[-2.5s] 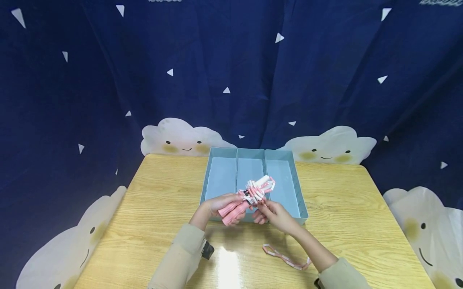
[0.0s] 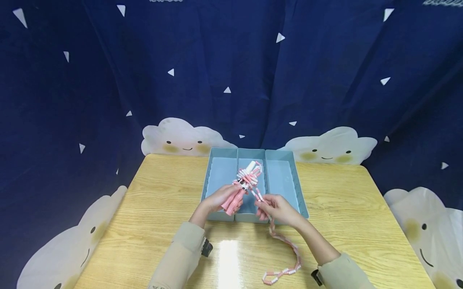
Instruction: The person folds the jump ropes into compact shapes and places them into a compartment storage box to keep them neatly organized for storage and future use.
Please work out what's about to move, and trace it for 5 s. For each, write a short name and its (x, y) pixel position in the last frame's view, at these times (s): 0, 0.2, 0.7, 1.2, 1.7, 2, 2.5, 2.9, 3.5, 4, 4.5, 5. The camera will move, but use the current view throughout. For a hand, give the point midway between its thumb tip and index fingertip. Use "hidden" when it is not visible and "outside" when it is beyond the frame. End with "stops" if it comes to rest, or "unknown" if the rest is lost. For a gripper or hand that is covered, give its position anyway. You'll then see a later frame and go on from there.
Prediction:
pink and white beaded jump rope: (246, 182) (248, 183) (249, 184) (249, 189) (250, 195) (251, 200) (252, 207) (254, 212) (258, 216) stops
left hand: (246, 190) (247, 191) (248, 193) (248, 199) (244, 206) (247, 210) (248, 215) (249, 219) (253, 221) stops
right hand: (259, 207) (260, 206) (260, 203) (262, 204) (261, 203) (260, 204) (260, 206) (260, 207) (260, 204) (258, 204) (259, 201) (260, 197)

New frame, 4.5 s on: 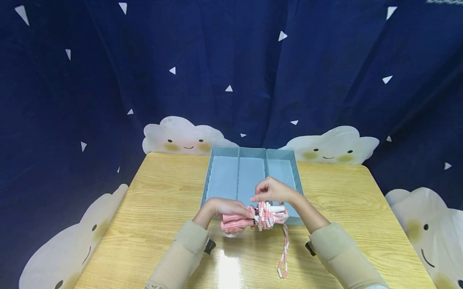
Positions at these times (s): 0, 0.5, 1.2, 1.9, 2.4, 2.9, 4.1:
pink and white beaded jump rope: (260, 217) (260, 216) (260, 218) (257, 211) (255, 203) (254, 198) (250, 186)
left hand: (254, 223) (253, 222) (253, 224) (253, 219) (251, 212) (250, 207) (250, 197)

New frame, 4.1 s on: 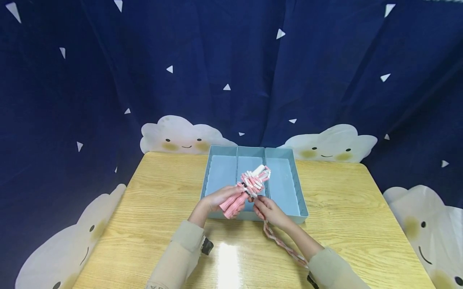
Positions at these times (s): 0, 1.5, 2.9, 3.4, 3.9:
right hand: (255, 202) (257, 206) (264, 201) (266, 200) (268, 200)

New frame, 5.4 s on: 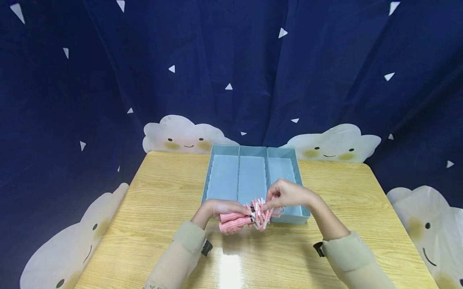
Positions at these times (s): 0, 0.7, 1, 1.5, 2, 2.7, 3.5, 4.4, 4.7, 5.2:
pink and white beaded jump rope: (255, 214) (256, 217) (256, 217) (256, 218) (257, 219) (255, 216) (254, 211) (253, 202) stops
left hand: (252, 220) (251, 223) (251, 223) (251, 223) (251, 225) (249, 223) (248, 219) (247, 211) stops
right hand: (269, 210) (270, 207) (270, 207) (272, 206) (272, 206) (270, 200) unknown

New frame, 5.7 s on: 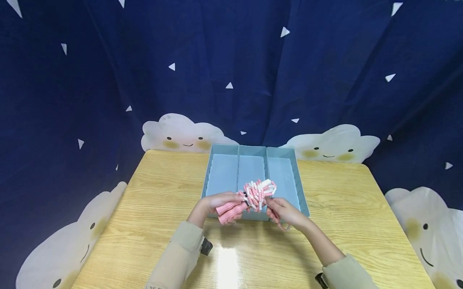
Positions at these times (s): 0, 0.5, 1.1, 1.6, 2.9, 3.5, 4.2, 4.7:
pink and white beaded jump rope: (250, 197) (250, 197) (249, 196) (249, 195) (249, 197) (252, 201) (254, 207) (255, 209)
left hand: (247, 206) (246, 205) (245, 204) (246, 203) (246, 205) (249, 208) (250, 215) (249, 217)
right hand: (270, 208) (268, 207) (266, 204) (267, 203) (270, 207) (272, 198) (271, 193) (272, 193)

